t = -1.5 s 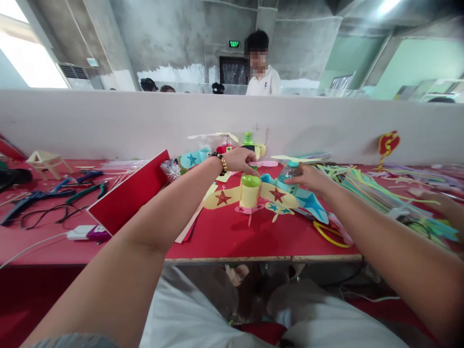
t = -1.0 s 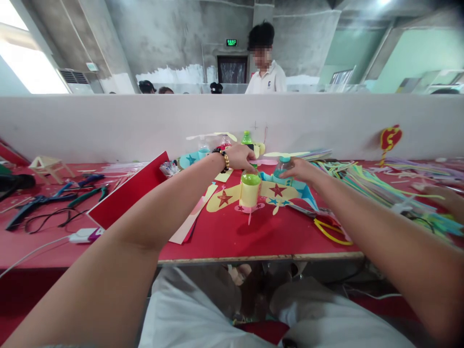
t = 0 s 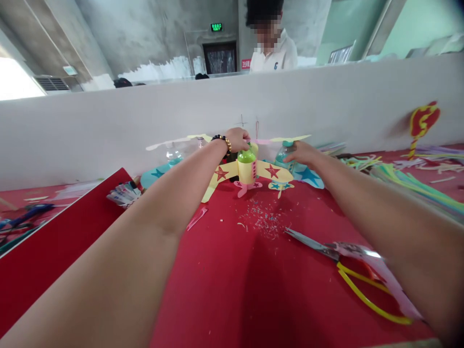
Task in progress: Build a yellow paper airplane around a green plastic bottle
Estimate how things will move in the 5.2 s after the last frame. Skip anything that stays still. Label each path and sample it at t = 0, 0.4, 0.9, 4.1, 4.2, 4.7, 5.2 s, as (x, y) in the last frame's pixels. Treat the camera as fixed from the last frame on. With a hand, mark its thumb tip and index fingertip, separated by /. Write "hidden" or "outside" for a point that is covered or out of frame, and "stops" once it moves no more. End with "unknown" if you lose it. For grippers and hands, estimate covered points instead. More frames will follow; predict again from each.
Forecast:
left hand: (246, 149)/(249, 144) (249, 151)/(251, 137) (234, 133)/(230, 126) (219, 224)/(214, 239) stops
right hand: (281, 160)/(282, 149) (280, 158)/(279, 148) (291, 158)/(297, 149) unknown

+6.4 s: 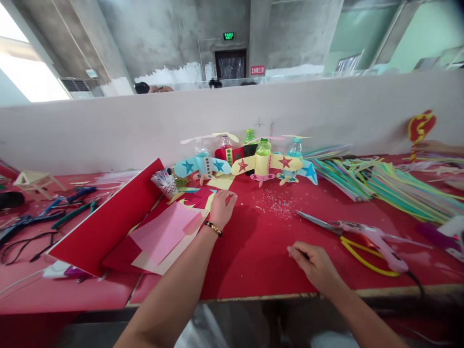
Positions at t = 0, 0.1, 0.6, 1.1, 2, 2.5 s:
left hand: (235, 195)/(237, 198) (235, 188)/(236, 188) (257, 161)/(257, 158) (253, 165)/(250, 162) (246, 164)/(250, 161) (241, 197)/(245, 196)

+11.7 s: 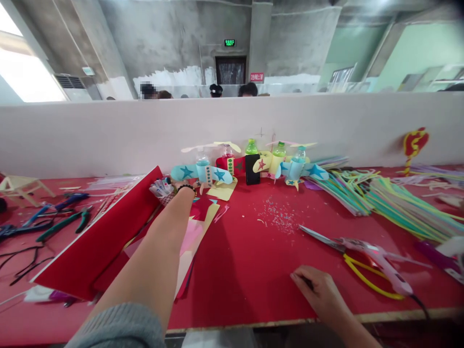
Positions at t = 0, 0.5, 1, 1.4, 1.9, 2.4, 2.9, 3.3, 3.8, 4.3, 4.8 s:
bare green plastic bottle: hidden (173, 180) (177, 186) (221, 240) (245, 241) (236, 220) stops
stack of colored paper sheets: (188, 242) (188, 242) (188, 242) (188, 242) (188, 242) (188, 242) (176, 245) (176, 243) (174, 244) (167, 244) (171, 247)
right hand: (291, 274)/(297, 287) (291, 273)/(296, 286) (292, 274)/(296, 285) (310, 316)/(313, 327) outside outside outside outside outside outside outside

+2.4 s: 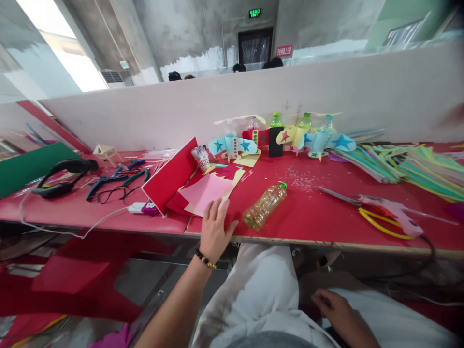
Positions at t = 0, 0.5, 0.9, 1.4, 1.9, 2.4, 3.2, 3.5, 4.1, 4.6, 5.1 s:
stack of colored paper sheets: (207, 192) (213, 191) (214, 189) (212, 190) (207, 189) (210, 191) (213, 191) (212, 190) (211, 181) (212, 185) (215, 188)
left hand: (236, 221)/(230, 201) (202, 203)/(198, 199) (215, 211)/(213, 204) (210, 207)/(209, 207) (199, 203)/(199, 205) (216, 211)/(207, 202) (221, 208)/(214, 197) (228, 209)/(221, 198) (200, 189)/(196, 187) (201, 190)/(201, 188) (205, 199)/(200, 194)
right hand: (312, 295)/(319, 310) (312, 296)/(318, 309) (312, 296)/(316, 308) (312, 296)/(317, 309) (314, 295)/(319, 307) (314, 295)/(318, 306) (314, 296)/(319, 308) (315, 296)/(321, 308) (315, 296)/(320, 307) (316, 297)/(322, 309) (284, 263)/(291, 275)

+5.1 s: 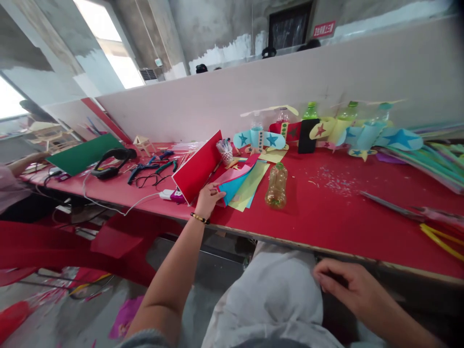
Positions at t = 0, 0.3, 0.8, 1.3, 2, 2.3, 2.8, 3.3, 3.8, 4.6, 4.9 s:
left hand: (227, 192)/(223, 187) (234, 196)/(224, 200) (215, 185)/(215, 191) (230, 193)/(227, 191) (229, 191)/(231, 192) (220, 187)/(217, 190) (221, 186)/(217, 192) (223, 187)/(218, 193) (220, 187)/(212, 183) (233, 195)/(235, 196) (227, 189)/(227, 194)
right hand: (313, 272)/(319, 287) (266, 211)/(267, 216) (247, 210)/(251, 205) (252, 202)/(253, 208) (253, 194)/(249, 193) (246, 210)/(246, 202) (237, 214)/(237, 202) (239, 211)/(238, 203) (239, 212)/(241, 201) (247, 197)/(247, 201) (248, 195)/(244, 192)

